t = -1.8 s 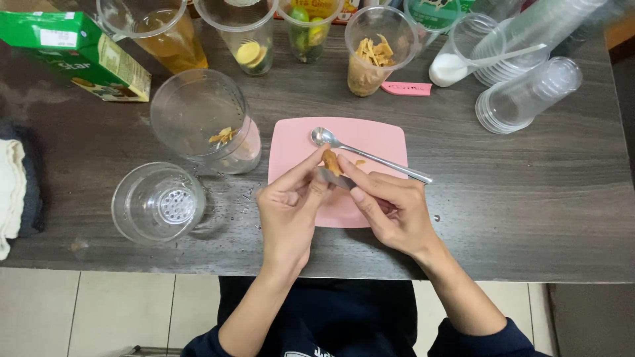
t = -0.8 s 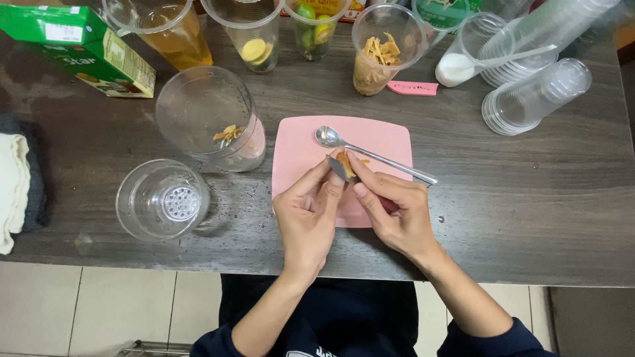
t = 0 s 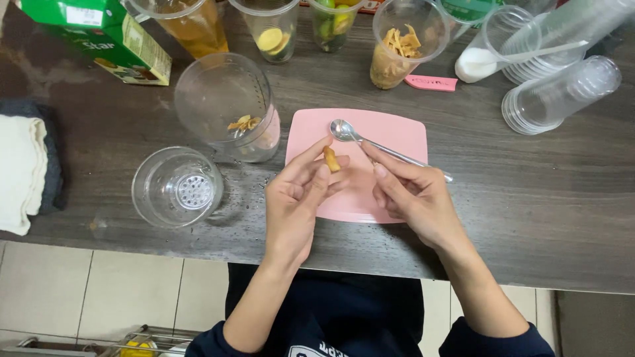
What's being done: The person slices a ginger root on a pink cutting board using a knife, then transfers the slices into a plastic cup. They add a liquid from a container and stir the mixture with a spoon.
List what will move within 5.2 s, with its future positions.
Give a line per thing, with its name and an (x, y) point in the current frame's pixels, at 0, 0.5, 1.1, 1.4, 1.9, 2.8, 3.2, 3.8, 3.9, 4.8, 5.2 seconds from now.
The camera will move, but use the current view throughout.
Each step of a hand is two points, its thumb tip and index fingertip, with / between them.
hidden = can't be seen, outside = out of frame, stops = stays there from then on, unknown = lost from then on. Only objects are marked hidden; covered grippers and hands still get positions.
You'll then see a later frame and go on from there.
small ginger root piece: (331, 159) (344, 163) (349, 166) (353, 165) (366, 167) (339, 160) (344, 160) (349, 164) (350, 164) (344, 158) (352, 157)
small pink-handled knife: (370, 159) (356, 183) (356, 177) (356, 174) (372, 160) (356, 183) (357, 178) (355, 179) (355, 178) (363, 174) (362, 172)
left hand: (329, 167)/(329, 138) (342, 171)/(343, 145) (346, 174)/(346, 151) (347, 171)/(348, 147) (361, 175)/(363, 153) (337, 163)/(336, 143) (343, 165)/(339, 145) (346, 169)/(346, 152) (346, 168)/(346, 152) (347, 164)/(337, 143) (351, 166)/(344, 152)
right hand: (378, 170)/(366, 147) (363, 191)/(354, 154) (359, 186)/(350, 155) (364, 180)/(355, 153) (379, 167)/(367, 145) (362, 191)/(351, 156) (359, 188)/(349, 162) (360, 187)/(352, 158) (361, 184)/(353, 157) (364, 181)/(356, 148) (367, 183)/(357, 153)

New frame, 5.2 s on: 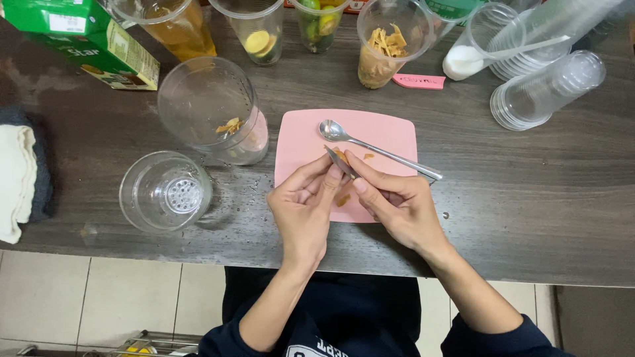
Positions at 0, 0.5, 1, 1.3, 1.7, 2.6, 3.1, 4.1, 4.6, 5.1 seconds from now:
small ginger root piece: (340, 158) (344, 157) (342, 156) (340, 158) (338, 163) (339, 167) (342, 173) (330, 167) (338, 170) (343, 182)
small pink-handled knife: (350, 173) (352, 166) (361, 166) (368, 163) (351, 189) (346, 183) (344, 185) (366, 162) (354, 186) (358, 184)
left hand: (339, 167)/(332, 153) (345, 164)/(337, 147) (341, 162)/(328, 140) (340, 163)/(333, 143) (327, 164)/(328, 148) (330, 172)/(331, 164) (334, 174)/(335, 162) (326, 174)/(326, 155) (344, 188)/(333, 167) (349, 195)/(338, 175)
right hand: (356, 184)/(345, 154) (360, 177)/(353, 153) (366, 171)/(361, 135) (371, 168)/(359, 142) (356, 197)/(347, 158) (357, 193)/(344, 167) (359, 194)/(345, 171) (378, 176)/(354, 167) (357, 192)/(343, 165) (358, 192)/(341, 165)

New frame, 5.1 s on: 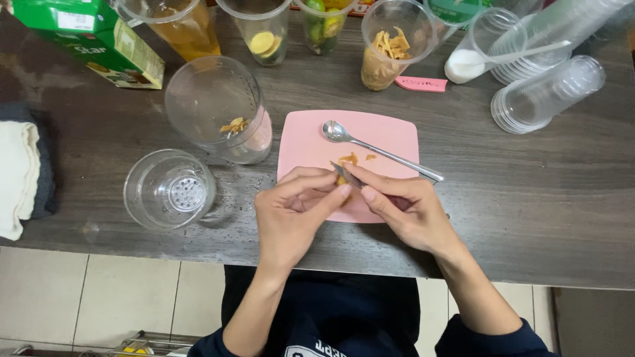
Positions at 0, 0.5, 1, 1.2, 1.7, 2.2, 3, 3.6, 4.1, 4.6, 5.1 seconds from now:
small ginger root piece: (342, 180) (339, 173) (352, 177) (337, 168) (345, 170) (356, 180) (333, 170) (343, 182) (341, 170) (334, 167) (328, 160)
small pink-handled knife: (357, 182) (350, 186) (352, 163) (352, 174) (351, 182) (354, 163) (348, 176) (344, 176) (345, 179) (358, 162) (346, 185)
left hand: (348, 193)/(338, 173) (342, 188)/(335, 170) (358, 187)/(346, 167) (343, 177)/(331, 158) (346, 187)/(337, 172) (358, 190)/(350, 177) (334, 174)/(330, 154) (340, 183)/(338, 173) (339, 178)/(340, 167) (335, 175)/(334, 150) (325, 168)/(322, 148)
right hand: (357, 190)/(341, 163) (355, 191)/(340, 163) (363, 179)/(353, 153) (359, 184)/(349, 151) (354, 188)/(344, 158) (363, 176)/(352, 157) (358, 181)/(349, 150) (350, 186)/(339, 160) (347, 186)/(340, 159) (366, 172)/(354, 147) (354, 188)/(343, 155)

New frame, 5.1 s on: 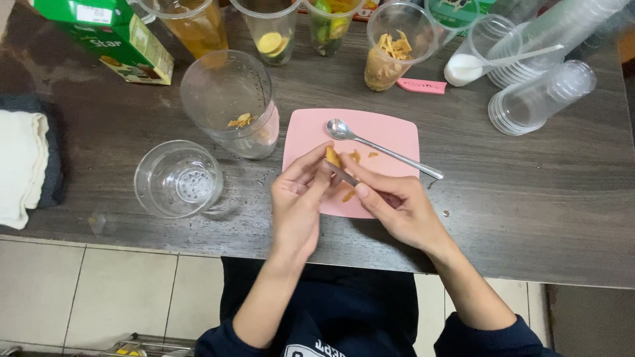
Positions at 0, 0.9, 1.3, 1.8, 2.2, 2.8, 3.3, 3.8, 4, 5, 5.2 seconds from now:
small ginger root piece: (332, 157) (346, 158) (345, 161) (347, 158) (349, 163) (347, 172) (346, 173) (337, 166) (339, 169) (341, 177) (342, 178)
small pink-handled knife: (350, 180) (354, 172) (354, 176) (354, 172) (357, 178) (345, 176) (352, 177) (358, 184) (350, 195) (348, 201) (346, 200)
left hand: (329, 164)/(326, 145) (341, 168)/(337, 151) (338, 166)/(335, 149) (340, 163)/(336, 148) (343, 168)/(339, 152) (340, 174)/(337, 159) (352, 176)/(345, 160) (335, 169)/(334, 156) (334, 172)/(334, 160) (337, 178)/(343, 160) (332, 179)/(340, 168)
right hand: (358, 184)/(348, 151) (358, 180)/(352, 158) (355, 182)/(350, 152) (356, 183)/(353, 156) (359, 182)/(357, 153) (352, 190)/(349, 164) (361, 190)/(355, 164) (366, 195)/(363, 160) (355, 204)/(350, 168) (356, 210)/(350, 178) (354, 209)/(346, 181)

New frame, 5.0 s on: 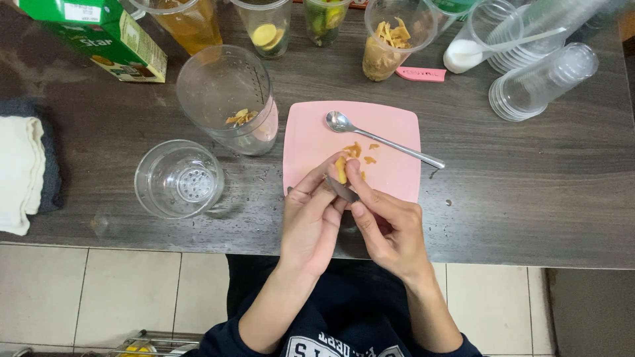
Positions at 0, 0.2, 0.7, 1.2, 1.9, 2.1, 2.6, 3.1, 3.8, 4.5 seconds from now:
small ginger root piece: (340, 170) (341, 171) (343, 170) (342, 173) (341, 175) (342, 177) (346, 181) (337, 164) (346, 173) (338, 167)
small pink-handled knife: (348, 194) (346, 194) (345, 191) (346, 188) (352, 195) (351, 195) (344, 175) (363, 171) (351, 188) (366, 169)
left hand: (336, 171)/(341, 153) (331, 173)/(339, 160) (335, 173)/(339, 165) (333, 177)/(337, 168) (332, 172)/(335, 161) (333, 173)/(338, 163) (339, 173)/(342, 163) (333, 167)/(334, 154) (342, 183)/(342, 166) (336, 172)/(338, 158)
right hand: (357, 203)/(349, 171) (354, 202)/(345, 174) (355, 196)/(348, 171) (354, 198)/(344, 174) (357, 203)/(349, 172) (354, 199)/(343, 170) (353, 191)/(347, 167) (365, 185)/(355, 158) (353, 199)/(351, 168) (372, 183)/(366, 157)

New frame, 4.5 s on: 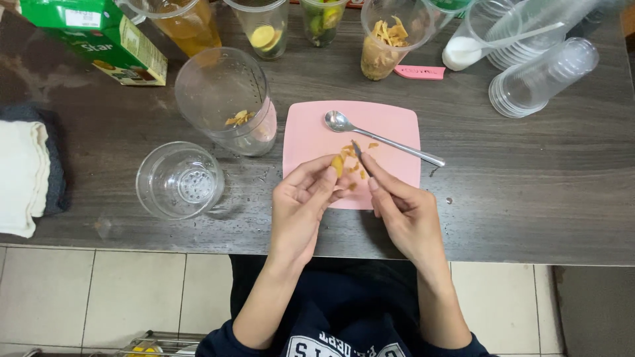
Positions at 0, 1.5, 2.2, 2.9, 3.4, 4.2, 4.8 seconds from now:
small ginger root piece: (337, 166) (350, 189) (336, 175) (345, 175) (356, 182) (355, 169) (358, 172)
small pink-handled knife: (365, 167) (356, 193) (370, 154) (353, 191) (363, 183) (368, 189) (366, 192)
left hand: (335, 170)/(337, 156) (339, 192)/(345, 184) (334, 186)/(339, 166) (343, 183)/(345, 166) (351, 185)/(354, 172) (356, 182)/(348, 161) (354, 182)/(353, 161)
right hand: (372, 181)/(365, 155) (360, 206)/(351, 182) (389, 183)/(374, 156) (357, 201)/(351, 166) (369, 194)/(363, 171) (382, 192)/(373, 154) (373, 202)/(366, 164)

